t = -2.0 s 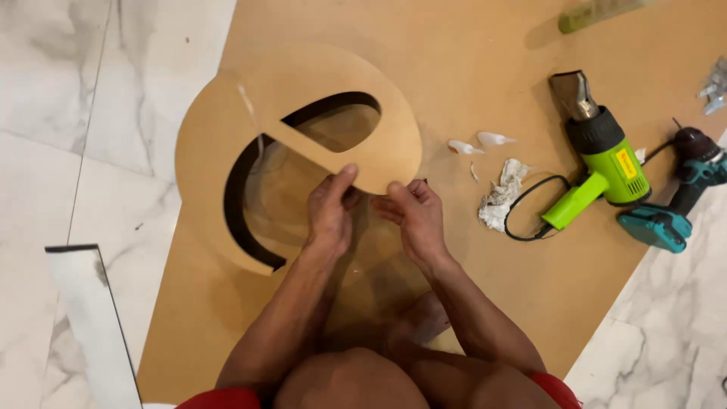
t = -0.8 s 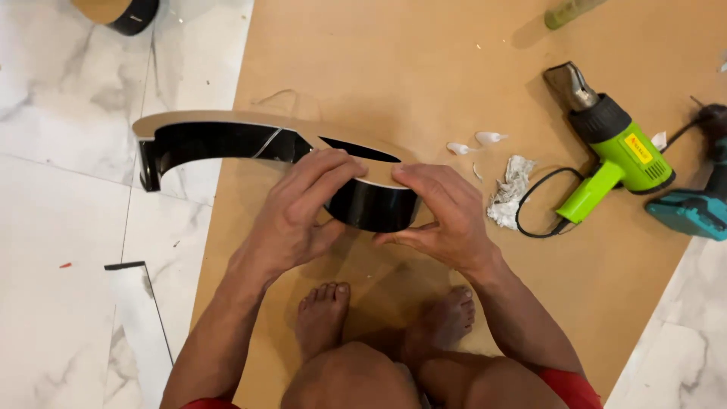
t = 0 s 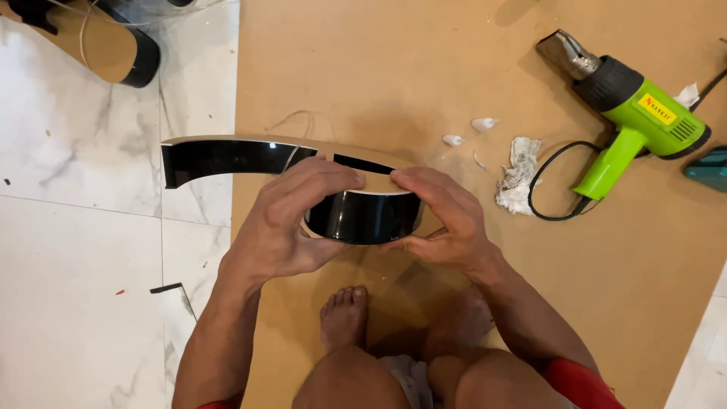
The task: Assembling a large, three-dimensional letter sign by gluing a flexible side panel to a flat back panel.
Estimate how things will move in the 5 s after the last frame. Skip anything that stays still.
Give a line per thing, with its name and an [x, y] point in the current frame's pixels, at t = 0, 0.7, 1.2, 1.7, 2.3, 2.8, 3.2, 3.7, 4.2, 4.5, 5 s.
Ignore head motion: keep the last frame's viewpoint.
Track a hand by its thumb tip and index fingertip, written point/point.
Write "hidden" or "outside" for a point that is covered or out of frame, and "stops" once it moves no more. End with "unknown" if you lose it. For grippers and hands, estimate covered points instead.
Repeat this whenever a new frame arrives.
large letter e sign with black sides: [295, 176] [307, 168] [307, 166] [307, 168] [313, 172] [322, 176] [330, 185] [334, 184] [335, 191] [313, 212] [298, 222]
left hand: [365, 222]/[359, 185] [391, 200]/[386, 159] [403, 182]/[396, 146] [412, 187]/[397, 149] [431, 210]/[416, 158] [403, 218]/[414, 174] [393, 221]/[404, 177] [399, 218]/[413, 178] [391, 217]/[396, 175] [382, 223]/[380, 176] [375, 191]/[364, 177]
right hand: [375, 249]/[400, 178] [400, 212]/[439, 143] [426, 189]/[437, 173] [430, 197]/[469, 166] [415, 228]/[443, 149] [405, 240]/[436, 174] [417, 248]/[448, 193] [414, 246]/[442, 194] [429, 244]/[461, 193] [420, 227]/[438, 180] [380, 209]/[383, 169]

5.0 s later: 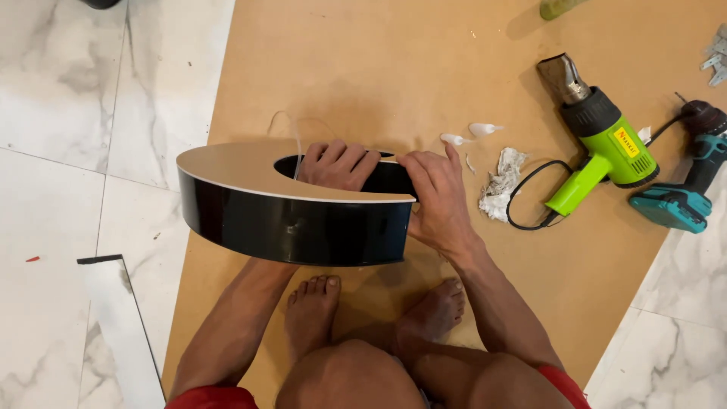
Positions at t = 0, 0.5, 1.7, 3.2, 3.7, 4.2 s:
large letter e sign with black sides: [298, 199] [294, 176] [318, 94] stops
small white glue bottle: [453, 139] hidden [463, 141] [466, 133] stops
left hand: [388, 177]/[378, 161] [382, 172]/[372, 147] [386, 160]/[384, 117] [391, 164]/[381, 133] [389, 164]/[384, 130] [392, 163]/[388, 125]
right hand: [384, 197]/[398, 155] [378, 183]/[395, 138] [457, 162]/[479, 132] [473, 115]/[456, 121] stops

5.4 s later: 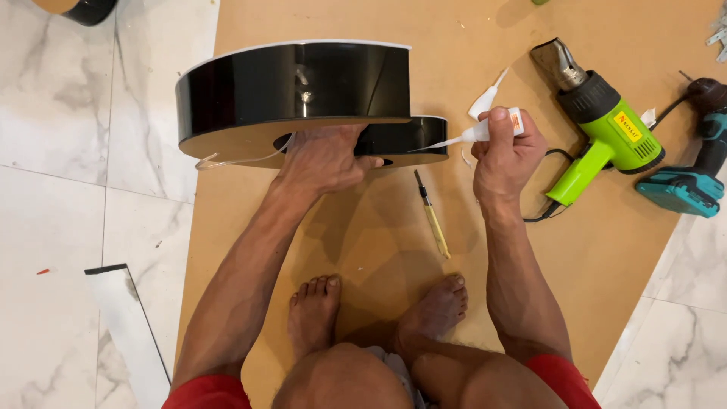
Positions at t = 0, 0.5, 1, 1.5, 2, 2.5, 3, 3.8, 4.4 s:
large letter e sign with black sides: [304, 102] [299, 109] [301, 132] [306, 142] [306, 139] [303, 139] [305, 140] [305, 127] [313, 133]
small white glue bottle: [491, 128] [529, 135] [466, 129] stops
left hand: [379, 166]/[365, 136] [370, 167]/[350, 150] [370, 156]/[344, 167] [369, 145]/[350, 164] [350, 164]/[344, 166] [352, 163]/[350, 152] [354, 153]/[355, 152] [318, 185]/[336, 162] [322, 201]/[311, 195]
right hand: [498, 108]/[482, 119] [547, 118]/[524, 126] [449, 132]/[465, 119] [448, 167]/[470, 150] [383, 177]/[408, 137] [393, 180]/[415, 133] [392, 180]/[415, 135] [392, 179]/[416, 132] [395, 176]/[416, 128]

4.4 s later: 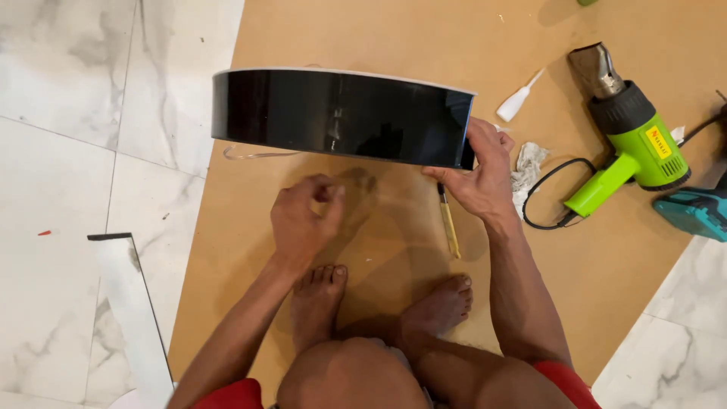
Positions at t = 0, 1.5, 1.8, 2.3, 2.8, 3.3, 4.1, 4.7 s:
large letter e sign with black sides: [341, 117] [392, 149] [395, 152] [365, 139] [352, 121] [372, 116] [377, 113] [375, 109]
left hand: [343, 189]/[332, 181] [350, 152]/[325, 140] [323, 147]/[297, 115] [267, 150]/[282, 144] [252, 133]/[281, 140] [390, 205]/[367, 166] [392, 218]/[391, 196] [400, 217]/[400, 193]
right hand: [421, 170]/[449, 123] [393, 195]/[402, 173] [397, 194]/[404, 175] [423, 216]/[420, 191] [425, 217]/[434, 182] [428, 188]/[443, 169] [452, 158]/[451, 152] [465, 151]/[460, 154]

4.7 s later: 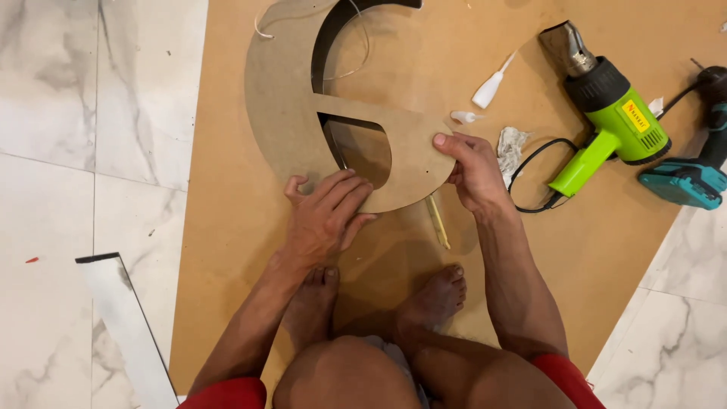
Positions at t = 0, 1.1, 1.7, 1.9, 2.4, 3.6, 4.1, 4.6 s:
large letter e sign with black sides: [341, 105] [263, 81] [300, 115] [323, 92] [340, 78] [350, 93] [341, 86] [349, 78]
small white glue bottle: [488, 89] [488, 89] [488, 89] [488, 89] [488, 89] [488, 89] [556, 76] [538, 101]
left hand: [374, 211]/[372, 187] [289, 184]/[285, 153] [345, 249]/[326, 235] [353, 189]/[276, 116] [383, 138]/[340, 57] [378, 155]/[345, 97] [386, 151]/[343, 81] [372, 125]/[373, 57]
right hand: [438, 138]/[434, 143] [344, 188]/[341, 132] [346, 176]/[357, 115] [376, 148]/[371, 84] [400, 151]/[451, 34] [494, 105]/[500, 99] [536, 84]/[548, 76] [554, 101]/[538, 70]

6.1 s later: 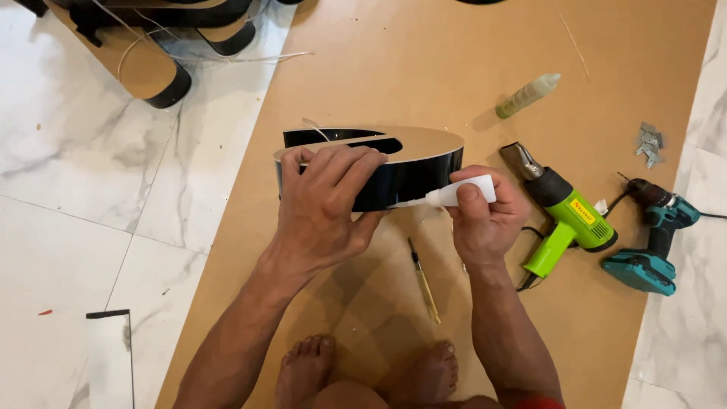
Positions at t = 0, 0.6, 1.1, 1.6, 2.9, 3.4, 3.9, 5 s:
large letter e sign with black sides: [373, 165] [371, 164] [371, 164] [370, 165] [363, 160] [347, 161] [339, 159] [344, 165]
small white glue bottle: [463, 192] [487, 186] [459, 190] [458, 191] [484, 147] [473, 162] [464, 167] [440, 199]
left hand: [384, 201]/[383, 156] [381, 199]/[380, 157] [388, 196]/[382, 154] [378, 199]/[379, 156] [345, 198]/[345, 153] [353, 188]/[349, 149] [348, 187]/[347, 141] [340, 193]/[324, 142]
right hand: [466, 186]/[459, 180] [497, 177]/[480, 174] [462, 183]/[452, 177] [461, 183]/[452, 178] [506, 137]/[485, 134] [496, 154]/[472, 148] [487, 158]/[463, 156] [425, 206]/[441, 182]

